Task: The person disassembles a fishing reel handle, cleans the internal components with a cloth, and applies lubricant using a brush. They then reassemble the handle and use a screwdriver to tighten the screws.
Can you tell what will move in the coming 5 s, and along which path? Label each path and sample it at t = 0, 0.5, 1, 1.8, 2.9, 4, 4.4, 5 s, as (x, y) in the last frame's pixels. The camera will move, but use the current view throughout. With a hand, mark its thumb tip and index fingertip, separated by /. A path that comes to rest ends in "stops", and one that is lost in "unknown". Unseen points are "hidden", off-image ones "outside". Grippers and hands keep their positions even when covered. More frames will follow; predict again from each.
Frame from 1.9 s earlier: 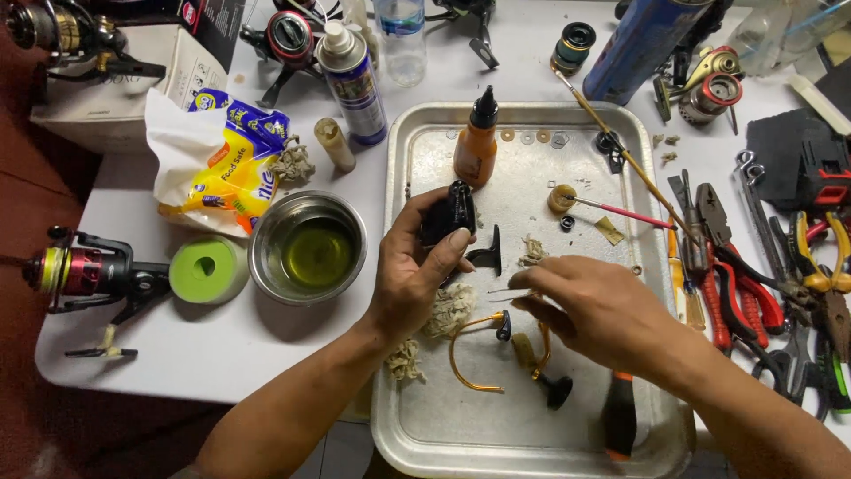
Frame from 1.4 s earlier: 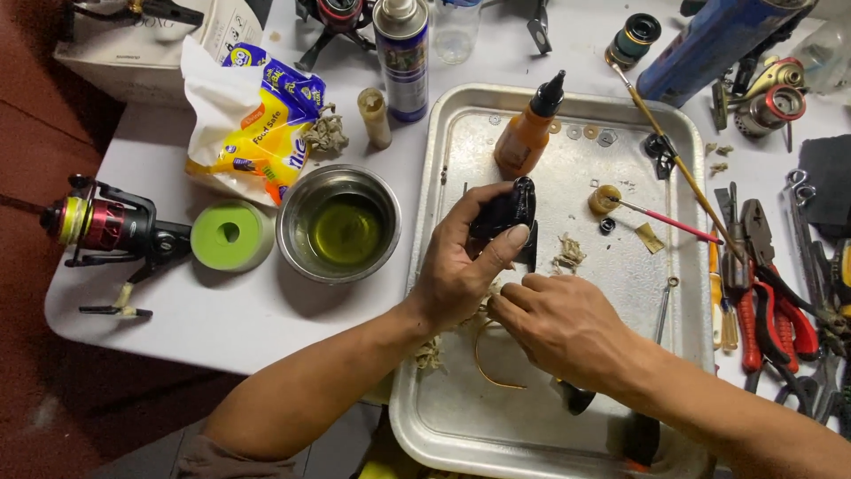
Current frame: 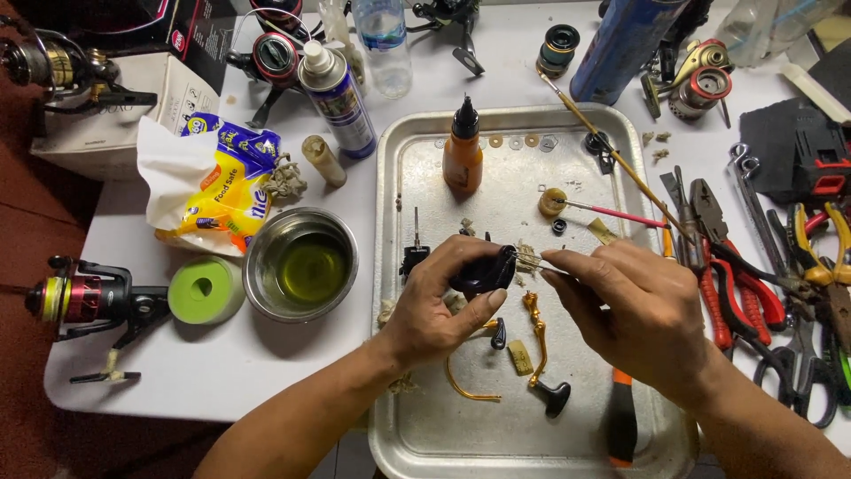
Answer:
black reel rotor: (484, 271) (483, 268) (480, 267) (486, 275) (487, 275) (411, 233) (381, 223) (405, 233)
left hand: (500, 296)/(502, 254) (495, 294)/(501, 251) (478, 286)/(498, 251) (484, 296)/(504, 260) (487, 301)/(507, 266) (430, 259)/(440, 208) (399, 247)/(407, 194) (422, 259)/(434, 206)
right hand: (549, 276)/(550, 256) (544, 278)/(547, 255) (546, 279)/(548, 249) (552, 275)/(552, 255) (550, 282)/(545, 259) (469, 312)/(466, 299) (463, 321)/(463, 311) (499, 311)/(483, 296)

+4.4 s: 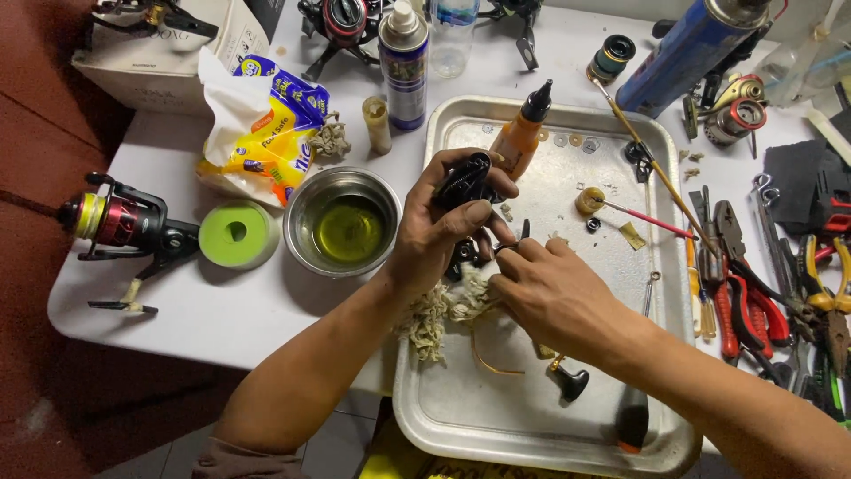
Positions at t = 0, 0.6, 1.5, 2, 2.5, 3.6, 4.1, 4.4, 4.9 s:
black reel rotor: (464, 182) (482, 197) (480, 189) (474, 182) (510, 219) (445, 175) (453, 180) (483, 197) (496, 202)
metal tweezers: hidden hidden (551, 276) (526, 287) (503, 296) stops
crumpled off-white cleaning cloth: (469, 295) (469, 295) (521, 278) (480, 285) (490, 295) (453, 298) (537, 273) (612, 234) (575, 255)
left hand: (483, 206)/(491, 159) (500, 222)/(511, 175) (498, 214)/(499, 173) (486, 203)/(491, 172) (515, 241)/(504, 209) (454, 200)/(450, 141) (462, 200)/(464, 146) (495, 222)/(494, 175) (508, 219)/(494, 183)
right hand: (501, 298)/(500, 289) (536, 293)/(523, 276) (557, 286)/(548, 268) (498, 298)/(500, 294) (617, 266)/(609, 241) (483, 299)/(468, 299) (571, 264)/(536, 243) (632, 235)/(624, 224) (604, 265)/(587, 241)

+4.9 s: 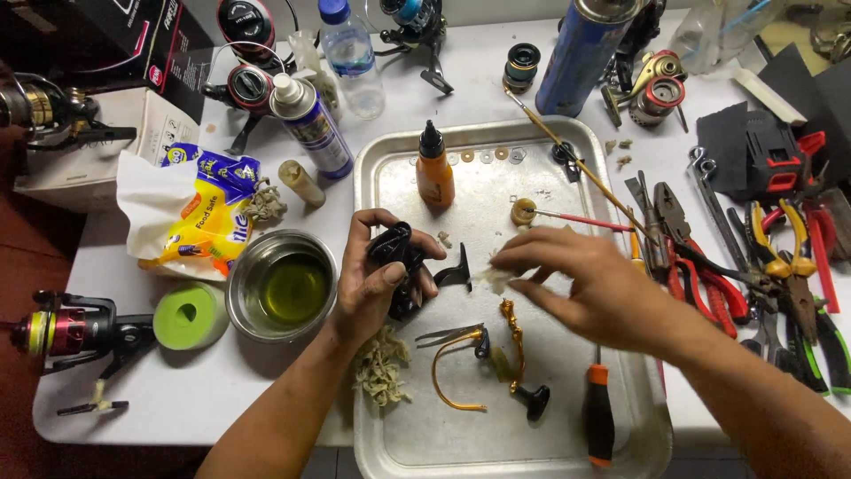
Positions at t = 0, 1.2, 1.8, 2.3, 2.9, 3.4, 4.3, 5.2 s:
black reel rotor: (392, 250) (442, 272) (403, 243) (392, 246) (436, 272) (452, 243) (402, 211) (409, 204)
crumpled off-white cleaning cloth: (501, 275) (450, 308) stops
left hand: (400, 267)/(393, 229) (458, 302)/(460, 254) (416, 268)/(418, 223) (404, 269)/(403, 227) (455, 301)/(447, 252) (472, 274)/(458, 216) (415, 226)/(396, 197) (437, 225)/(414, 178)
right hand: (509, 290)/(489, 269) (483, 284)/(476, 241) (660, 125)/(647, 120) (668, 219)/(668, 210) (704, 138)/(696, 139) (547, 218)/(542, 207) (570, 203)/(563, 192) (631, 176)/(625, 158)

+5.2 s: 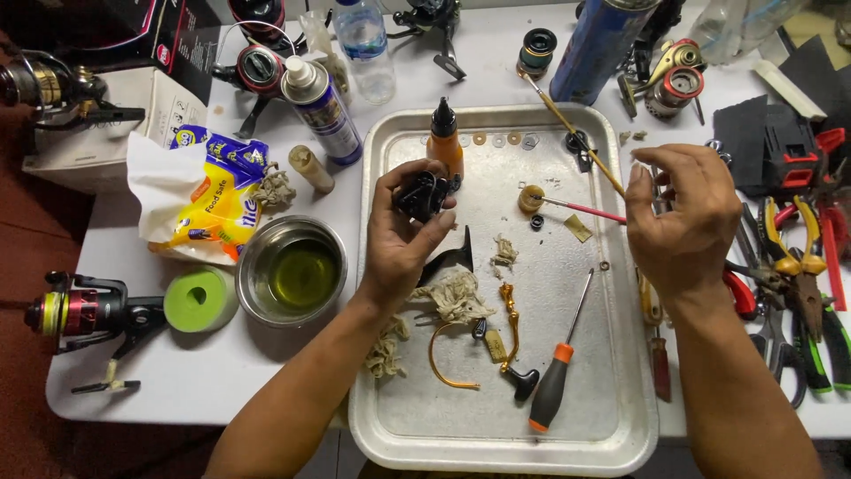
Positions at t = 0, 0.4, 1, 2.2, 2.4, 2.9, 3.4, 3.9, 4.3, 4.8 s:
black reel rotor: (420, 196) (420, 179) (437, 192) (447, 196) (452, 203) (460, 208) (484, 221) (495, 237) (491, 235) (500, 242)
small black rotor side cover: (582, 157) (582, 157) (582, 157) (603, 143) (556, 208) (536, 244) (526, 239) (523, 246) (510, 248) (512, 247)
left hand: (448, 217)/(426, 169) (380, 183)/(411, 150) (406, 199)/(434, 155) (427, 208)/(441, 180) (435, 218)/(448, 175) (443, 216)/(461, 180) (474, 241)/(484, 205) (489, 253)/(501, 220) (482, 249)/(494, 215) (489, 259)/(505, 225)
right hand: (645, 173)/(640, 153) (671, 168)/(667, 148) (613, 141)/(607, 130) (613, 142)/(605, 121) (566, 217)/(556, 202) (545, 247)/(527, 226) (535, 259)/(528, 223) (520, 268)/(530, 238) (504, 273)/(523, 247) (509, 274)/(525, 246)

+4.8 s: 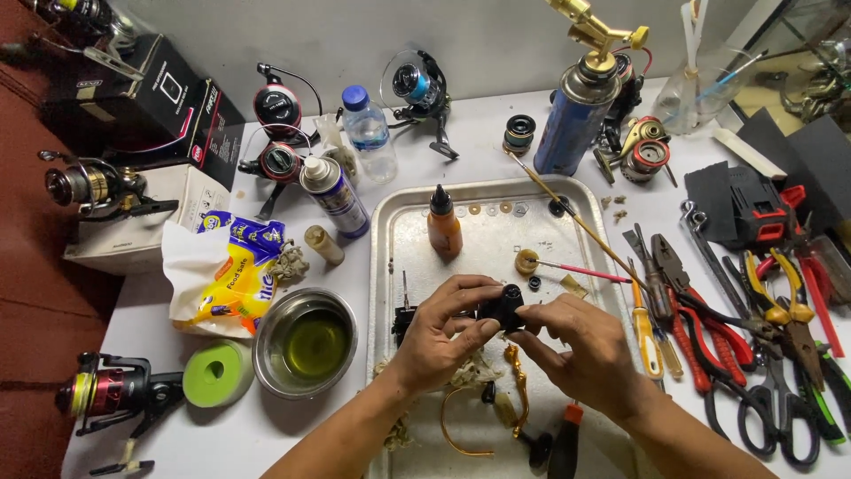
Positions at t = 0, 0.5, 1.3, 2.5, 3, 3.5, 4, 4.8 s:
black reel rotor: (500, 309) (501, 313) (456, 274) (472, 289) (486, 294) (479, 295) (518, 398) (332, 248)
crumpled off-white cleaning cloth: (471, 374) (471, 374) (471, 374) (478, 315) (494, 318) (531, 291) (507, 321) (457, 326)
small black rotor side cover: (512, 313) (509, 313) (458, 275) (478, 287) (493, 292) (485, 296) (431, 280) (328, 249)
left hand: (491, 326)/(504, 293) (501, 339)/(507, 294) (449, 288)/(450, 253) (471, 312)/(475, 273) (486, 314)/(485, 277) (473, 313)/(460, 256) (503, 413)/(524, 359) (309, 271)/(308, 209)
right hand: (511, 338)/(523, 312) (516, 339)/(535, 320) (493, 332)/(486, 318) (493, 308)/(492, 297) (507, 310)/(499, 311) (546, 280)/(544, 283) (528, 311)/(524, 293) (477, 342)/(459, 326)

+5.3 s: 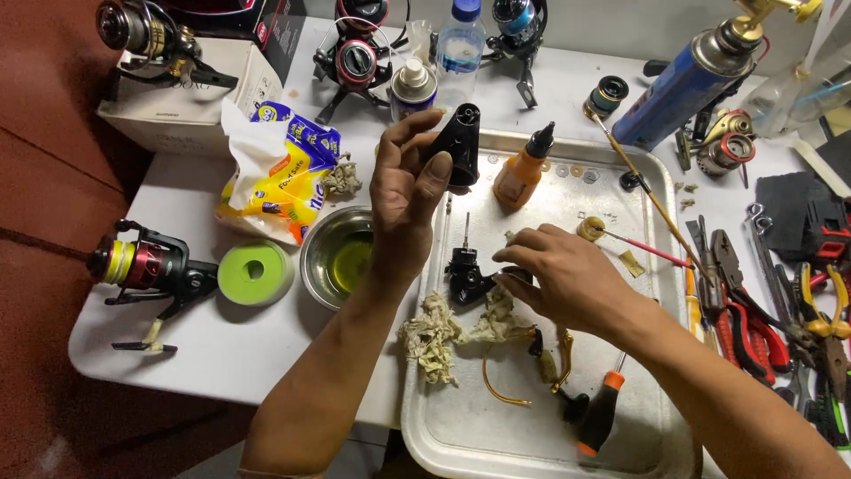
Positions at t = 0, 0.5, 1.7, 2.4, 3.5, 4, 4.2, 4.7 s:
black reel rotor: (455, 146) (429, 126) (417, 121) (423, 125) (544, 208) (564, 235) (564, 235) (583, 259)
small black rotor side cover: (460, 148) (436, 127) (423, 122) (428, 126) (549, 210) (569, 237) (573, 237) (595, 261)
left hand: (442, 159)/(433, 115) (424, 144)/(410, 118) (415, 136)/(402, 114) (416, 138)/(406, 117) (539, 219)/(532, 195) (556, 249)/(558, 216) (560, 252)/(564, 222) (581, 278)/(583, 245)
right hand: (504, 280)/(503, 263) (462, 195)/(464, 193) (453, 185)/(459, 183) (457, 185)/(463, 194) (629, 290)/(616, 282) (610, 325)/(609, 316) (599, 326)/(602, 319) (630, 295)/(630, 290)

